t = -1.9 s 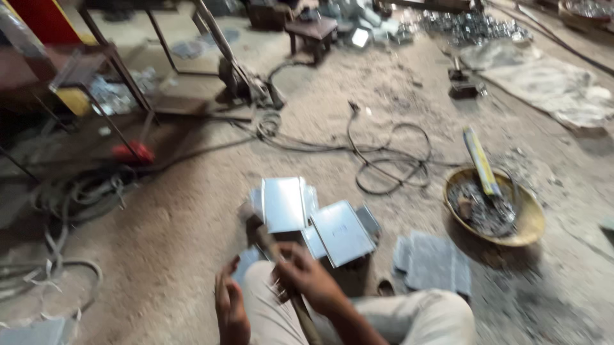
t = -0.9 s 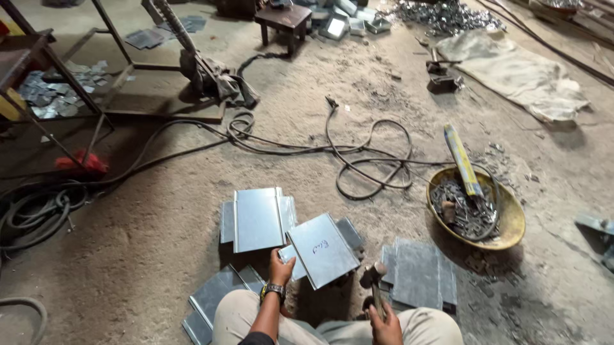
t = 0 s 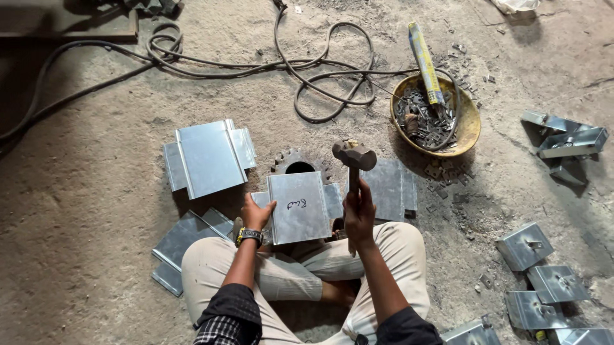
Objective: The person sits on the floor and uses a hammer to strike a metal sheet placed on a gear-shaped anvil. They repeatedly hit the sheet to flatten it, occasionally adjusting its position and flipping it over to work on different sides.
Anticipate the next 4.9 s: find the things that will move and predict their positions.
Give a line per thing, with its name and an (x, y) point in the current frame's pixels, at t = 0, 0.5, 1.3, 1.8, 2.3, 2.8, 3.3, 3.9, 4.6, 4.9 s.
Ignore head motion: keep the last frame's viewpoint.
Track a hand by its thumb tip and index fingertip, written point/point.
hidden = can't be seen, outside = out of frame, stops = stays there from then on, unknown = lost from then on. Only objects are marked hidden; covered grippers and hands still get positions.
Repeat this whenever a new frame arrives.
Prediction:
wooden-handled hammer: (354, 172) (340, 169) (333, 180) (330, 171) (322, 168) (323, 183) (325, 188) (320, 179) stops
metal sheet with black handwriting: (298, 207) (299, 207) (299, 206) (291, 201) (290, 204) (292, 213) (285, 211) (287, 204) stops
left hand: (276, 201)/(252, 194) (275, 202)/(252, 195) (276, 201)/(252, 195) (272, 199)/(245, 191) (267, 198)/(237, 198) (270, 201)/(239, 198) (263, 197)/(233, 194) (266, 195)/(239, 190) stops
right hand: (349, 196)/(353, 180) (338, 189)/(340, 178) (334, 199)/(334, 189) (334, 196)/(334, 188) (327, 190)/(328, 184) (321, 199)/(329, 187) (326, 205)/(330, 195) (325, 197)/(327, 189) stops

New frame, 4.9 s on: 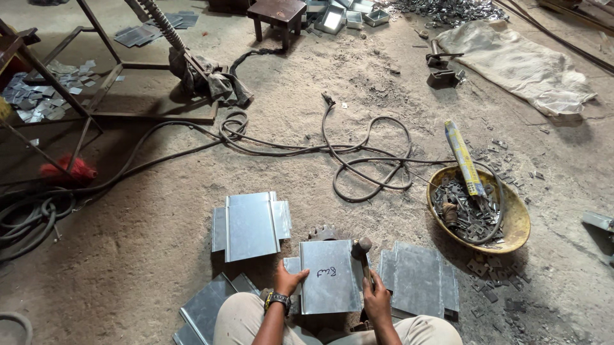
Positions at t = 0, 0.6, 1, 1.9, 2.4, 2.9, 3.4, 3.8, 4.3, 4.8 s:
wooden-handled hammer: (364, 259) (363, 262) (364, 259) (357, 265) (377, 259) (369, 256) (366, 252) (363, 262) (370, 258) (369, 260)
left hand: (310, 267)/(283, 255) (310, 269)/(288, 259) (312, 269)/(286, 259) (313, 270)/(286, 260) (313, 275)/(290, 267) stops
right hand: (365, 278)/(369, 269) (360, 279)/(362, 275) (362, 279)/(363, 275) (358, 283)/(359, 279) (378, 279)/(376, 272) (370, 276)/(369, 271) (369, 274)/(369, 270) (366, 278)/(367, 273) (372, 277)/(373, 273) (373, 279)/(372, 274)

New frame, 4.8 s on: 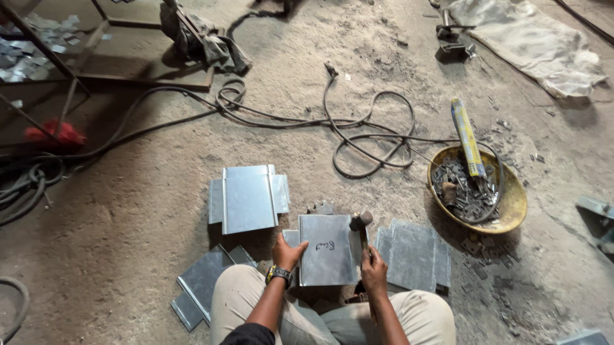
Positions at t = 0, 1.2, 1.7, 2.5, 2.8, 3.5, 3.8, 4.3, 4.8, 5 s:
wooden-handled hammer: (363, 233) (362, 239) (364, 244) (362, 241) (363, 242) (361, 243) (362, 244) (360, 237) (362, 251) (364, 257)
metal sheet with black handwriting: (327, 249) (330, 250) (330, 252) (327, 236) (325, 233) (328, 227) (329, 229) (326, 219) (326, 220) (321, 232)
left hand: (308, 243)/(285, 235) (310, 241)/(288, 237) (311, 242)/(291, 239) (308, 231)/(286, 229) (308, 226)/(287, 225) (310, 220)/(289, 219) (310, 220)/(289, 220) (308, 213)/(288, 214) (307, 212)/(286, 212) (303, 222)/(281, 219)
right hand: (366, 251)/(365, 247) (367, 255)/(364, 252) (369, 264)/(368, 257) (368, 270)/(366, 259) (368, 266)/(366, 259) (363, 263)/(363, 258) (368, 262)/(367, 256) (366, 260)/(365, 251) (365, 271)/(365, 264) (369, 278)/(368, 273)

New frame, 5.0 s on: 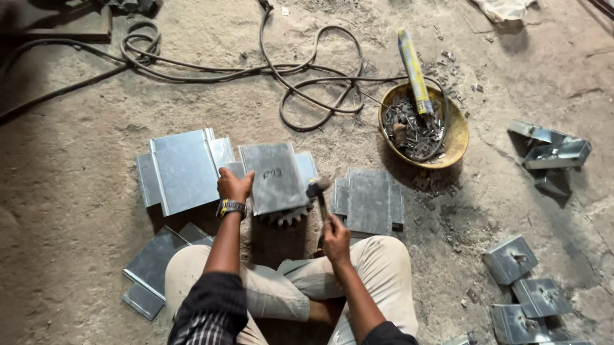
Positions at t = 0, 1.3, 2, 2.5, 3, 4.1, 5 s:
wooden-handled hammer: (320, 197) (328, 182) (322, 175) (333, 174) (316, 185) (317, 190) (325, 176)
metal sheet with black handwriting: (273, 177) (271, 196) (269, 188) (271, 179) (268, 178) (265, 172) (267, 173)
left hand: (253, 170)/(228, 170) (249, 185)/(223, 184) (249, 179)/(223, 178) (250, 173)/(225, 173) (249, 168)/(224, 168) (247, 164)/(222, 162) (248, 164)/(222, 162)
right hand: (327, 216)/(325, 211) (330, 205)/(328, 198) (326, 199)/(323, 192) (332, 202)/(330, 192) (326, 200)/(324, 194) (325, 210)/(325, 201) (330, 198)/(328, 190)

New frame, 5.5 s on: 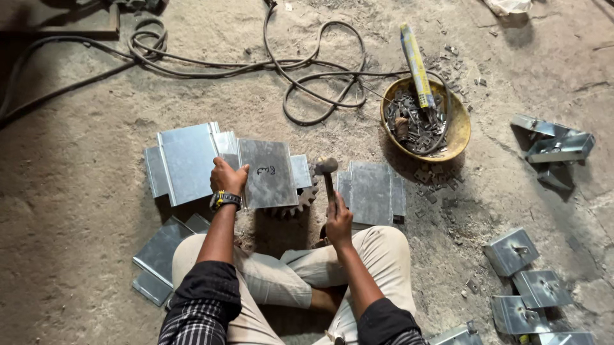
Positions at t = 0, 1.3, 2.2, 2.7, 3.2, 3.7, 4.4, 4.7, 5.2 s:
wooden-handled hammer: (328, 178) (315, 190) (325, 186) (321, 193) (317, 187) (331, 182) (353, 172) (350, 175) (334, 180)
metal sheet with black handwriting: (268, 173) (268, 189) (270, 184) (271, 184) (270, 201) (271, 200) (261, 178) (250, 180) (286, 203)
left hand: (247, 169)/(222, 168) (250, 182)/(224, 181) (252, 177)/(227, 175) (253, 175)/(228, 173) (250, 192)/(225, 191) (248, 199)/(223, 196) (324, 239)/(318, 242) (265, 196)/(235, 183) (284, 232)/(291, 211)
right hand: (331, 204)/(332, 193) (328, 210)/(328, 197) (330, 211)/(329, 200) (329, 206)/(331, 195) (328, 202)/(327, 191) (338, 205)/(338, 193) (355, 201)/(357, 189) (354, 204)/(355, 193) (338, 204)/(337, 194)

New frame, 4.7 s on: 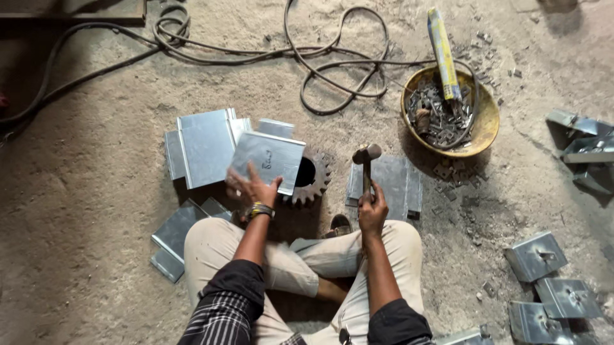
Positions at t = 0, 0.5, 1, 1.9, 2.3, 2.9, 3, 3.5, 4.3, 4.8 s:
wooden-handled hammer: (366, 166) (350, 170) (339, 179) (359, 167) (408, 150) (429, 146) (443, 174) (401, 156) (425, 194) (463, 171)
metal sheet with black handwriting: (267, 164) (300, 189) (305, 189) (305, 203) (305, 202) (306, 200) (306, 201) (306, 196) stops
left hand: (281, 180)/(252, 165) (296, 218)/(304, 198) (279, 189)/(265, 186) (275, 194)/(261, 193) (275, 193)/(260, 191) (275, 192)/(257, 187) (275, 193)/(258, 188) (276, 190)/(257, 185) (274, 187)/(261, 186) (275, 184)/(260, 182)
right hand: (368, 195)/(370, 184) (352, 194)/(352, 184) (339, 198)/(340, 193) (345, 184)/(344, 187) (375, 180)/(370, 182) (385, 178)/(388, 179) (393, 189)/(388, 187) (375, 186)/(368, 188) (373, 192)/(370, 191) (390, 185)/(390, 187)

